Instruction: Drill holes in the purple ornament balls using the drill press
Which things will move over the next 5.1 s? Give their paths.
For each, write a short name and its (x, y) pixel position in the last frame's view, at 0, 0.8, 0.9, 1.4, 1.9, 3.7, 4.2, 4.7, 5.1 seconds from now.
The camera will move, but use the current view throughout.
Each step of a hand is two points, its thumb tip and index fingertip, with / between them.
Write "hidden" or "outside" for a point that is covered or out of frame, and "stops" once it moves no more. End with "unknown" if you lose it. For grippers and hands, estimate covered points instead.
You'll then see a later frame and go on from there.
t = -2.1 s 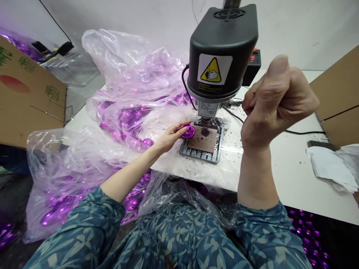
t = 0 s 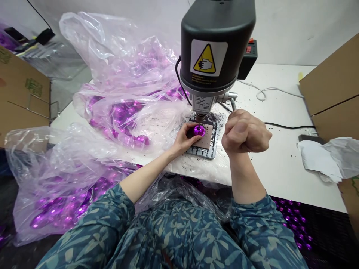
drill press feed lever: (233, 105) (236, 104) (234, 106) (227, 100) (229, 99) (233, 93) (235, 93) (234, 94) (232, 95)
purple ornament ball: (199, 132) (196, 143) (200, 173) hidden hidden hidden hidden hidden hidden
left hand: (203, 136)/(197, 126) (201, 151)/(196, 141) (201, 179)/(200, 169) (178, 165)/(188, 164) (148, 140)/(148, 138) unknown
right hand: (238, 122)/(236, 139) (278, 56)/(253, 94) (272, 58)/(249, 90) unknown

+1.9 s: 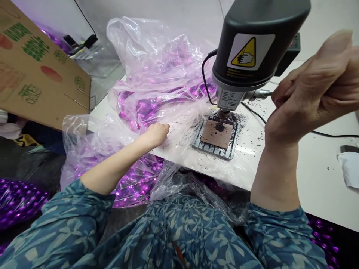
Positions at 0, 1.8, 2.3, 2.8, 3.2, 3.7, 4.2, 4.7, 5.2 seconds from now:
purple ornament ball: hidden hidden hidden hidden (189, 121) (190, 120) (206, 125) (214, 128) (219, 131)

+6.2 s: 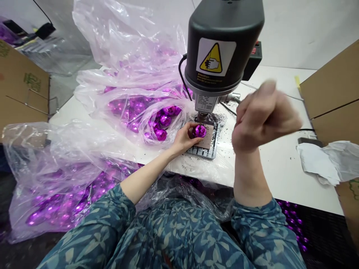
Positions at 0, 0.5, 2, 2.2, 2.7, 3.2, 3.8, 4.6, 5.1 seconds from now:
drill press feed lever: (237, 100) (237, 98) (244, 98) (244, 98) (242, 98) (240, 99) (236, 106) (240, 98) (237, 97)
purple ornament ball: (200, 132) (195, 187) hidden hidden hidden hidden hidden hidden hidden
purple ornament ball: hidden hidden (195, 131) (198, 132) (199, 131) (200, 132) (200, 132) (200, 185) hidden
left hand: (202, 139)/(197, 126) (193, 203)/(200, 192) (197, 136)/(197, 125) (199, 136)/(197, 125) (201, 137)/(198, 125) (203, 138)/(199, 125) (204, 138)/(197, 126) (201, 190)/(203, 177) (169, 127)/(179, 122)
right hand: (262, 90)/(241, 123) (286, 52)/(255, 101) (279, 68)/(247, 105) (281, 66)/(253, 107) (279, 70)/(247, 103) (269, 79)/(248, 117) (240, 119)/(239, 140) (285, 50)/(255, 100) (291, 54)/(253, 102)

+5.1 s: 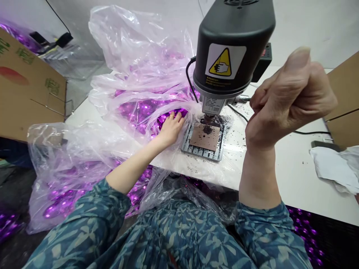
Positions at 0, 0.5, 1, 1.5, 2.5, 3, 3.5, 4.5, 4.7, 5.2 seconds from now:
drill press feed lever: (247, 99) (251, 99) (252, 101) (254, 100) (244, 108) (251, 100) (248, 100) (256, 101) (255, 100) (251, 101)
purple ornament ball: (177, 117) (200, 128) (200, 129) (210, 133) (208, 133) (208, 145) hidden hidden hidden hidden
purple ornament ball: (169, 135) (169, 135) (169, 135) (169, 135) (169, 135) (169, 135) (169, 135) (203, 131) (206, 133) (207, 133)
left hand: (175, 129)/(185, 123) (196, 126)/(194, 120) (196, 126)/(194, 121) (208, 137)/(204, 127) (210, 138)/(204, 127) (209, 151)/(205, 139) (184, 155)/(192, 152) (204, 135)/(199, 124) (207, 139)/(203, 126) (208, 140)/(203, 127)
right hand: (305, 57)/(263, 104) (298, 65)/(266, 107) (298, 61)/(257, 101) (322, 21)/(279, 83) (248, 131)/(243, 144) (314, 32)/(270, 89) (309, 31)/(269, 94) (309, 56)/(269, 102) (308, 53)/(264, 97) (293, 74)/(259, 113)

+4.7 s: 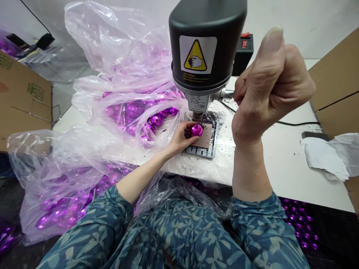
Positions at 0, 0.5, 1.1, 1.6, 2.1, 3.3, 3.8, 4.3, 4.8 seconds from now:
drill press feed lever: (231, 93) (229, 94) (229, 101) (228, 106) (225, 97) (229, 94) (230, 95) (228, 98) (229, 102)
purple ornament ball: (197, 131) (198, 131) (198, 131) (197, 132) (198, 197) hidden hidden hidden hidden
purple ornament ball: hidden hidden hidden hidden hidden (189, 127) (197, 131) stops
left hand: (199, 137)/(195, 124) (201, 137)/(196, 124) (201, 137)/(196, 124) (201, 137)/(196, 124) (199, 206)/(205, 194) (193, 130)/(189, 120) (201, 138)/(197, 124) stops
right hand: (272, 36)/(242, 89) (264, 62)/(240, 107) (243, 112)/(234, 133) (228, 124)/(231, 141) unknown

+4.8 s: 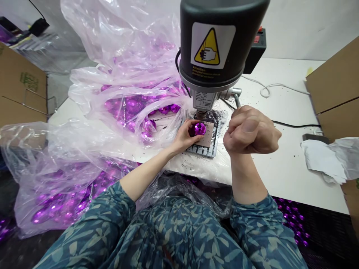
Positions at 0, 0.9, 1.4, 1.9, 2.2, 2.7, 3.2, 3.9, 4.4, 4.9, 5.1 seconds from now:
drill press feed lever: (237, 101) (241, 95) (243, 94) (246, 91) (247, 89) (245, 95) (244, 87) (246, 85) (244, 84) (244, 87) (246, 88)
purple ornament ball: (200, 129) (199, 129) (194, 127) (190, 124) (183, 126) (194, 187) hidden hidden hidden hidden hidden
purple ornament ball: hidden hidden hidden hidden hidden hidden hidden (177, 108) (178, 122) (186, 127) (191, 128)
left hand: (203, 136)/(200, 123) (193, 135)/(186, 124) (174, 142)/(167, 139) (194, 133)/(191, 116) (189, 131)/(184, 118) (193, 200)/(200, 197) (196, 192)/(197, 185) (177, 113)/(179, 109) (173, 117)/(178, 116) (189, 133)/(184, 121) (194, 133)/(187, 123)

